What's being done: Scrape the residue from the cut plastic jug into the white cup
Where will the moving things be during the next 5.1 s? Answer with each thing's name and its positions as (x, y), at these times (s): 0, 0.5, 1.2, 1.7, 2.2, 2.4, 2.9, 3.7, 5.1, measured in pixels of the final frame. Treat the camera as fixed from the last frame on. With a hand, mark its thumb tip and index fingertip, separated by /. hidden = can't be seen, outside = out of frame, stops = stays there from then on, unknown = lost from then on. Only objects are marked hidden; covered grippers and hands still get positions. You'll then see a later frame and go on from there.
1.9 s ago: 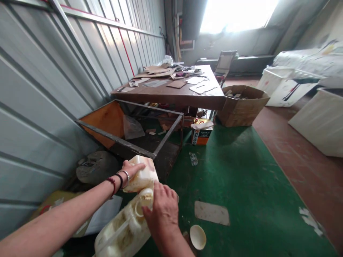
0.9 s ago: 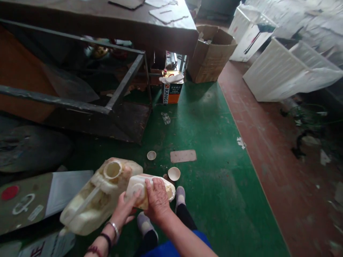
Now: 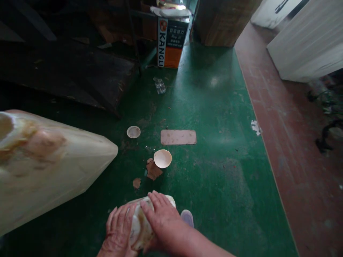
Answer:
small stained plastic jug: (144, 223) (133, 193) (127, 176) (127, 170) (131, 172) (134, 172) (140, 174) (143, 175) (144, 174)
white paper cup: (162, 159) (162, 159) (163, 162) (164, 161) (167, 166) (169, 168) (171, 173) stops
left hand: (134, 232)/(135, 206) (125, 202)/(123, 183) (123, 182)/(116, 170) (124, 176)/(113, 165) (127, 180)/(118, 166) (130, 180)/(123, 165) (135, 182)/(131, 165) (138, 184)/(134, 166) (138, 184)/(134, 165)
right hand: (147, 235)/(143, 198) (170, 155)/(170, 156) (169, 164)/(169, 167) (169, 167)/(167, 167) (174, 169)/(173, 170) (176, 170)/(176, 171) (181, 173)/(181, 173) (186, 170)/(182, 173) (184, 168)/(182, 172)

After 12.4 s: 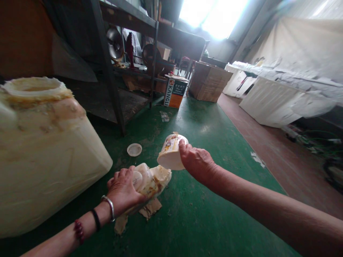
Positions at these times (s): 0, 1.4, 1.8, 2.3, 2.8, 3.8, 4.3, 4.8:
small stained plastic jug: (147, 183) (143, 184) (142, 185) (138, 186) (135, 184) (130, 187) (124, 186) (122, 182)
white paper cup: (173, 153) (169, 148) (168, 150) (166, 156) (171, 167) (174, 201) (162, 199) (170, 219)
left hand: (145, 194)/(134, 170) (140, 192)/(129, 167) (139, 194)/(128, 167) (136, 194)/(124, 168) (128, 195)/(121, 170) (123, 199)/(118, 175) (117, 198)/(111, 175) (115, 196)/(107, 173)
right hand: (187, 152)/(182, 141) (184, 149)/(180, 137) (183, 151)/(178, 139) (180, 157)/(177, 146) (186, 168)/(184, 161) (188, 197)/(184, 203) (176, 196)/(172, 202) (184, 212)/(181, 217)

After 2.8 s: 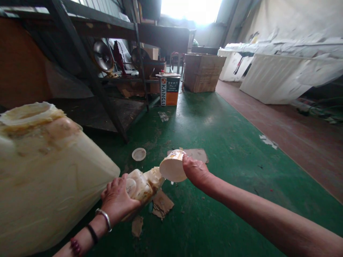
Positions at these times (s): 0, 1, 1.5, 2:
small stained plastic jug: (141, 188) (138, 192) (132, 191) (130, 188)
white paper cup: (174, 166) (183, 199) (172, 198) (183, 216)
left hand: (136, 200)/(126, 176) (132, 203)/(125, 181) (127, 203)/(118, 183) (125, 202)/(114, 181)
right hand: (189, 164)/(186, 157) (197, 192)/(194, 199) (185, 193)/(182, 200) (196, 208)/(194, 213)

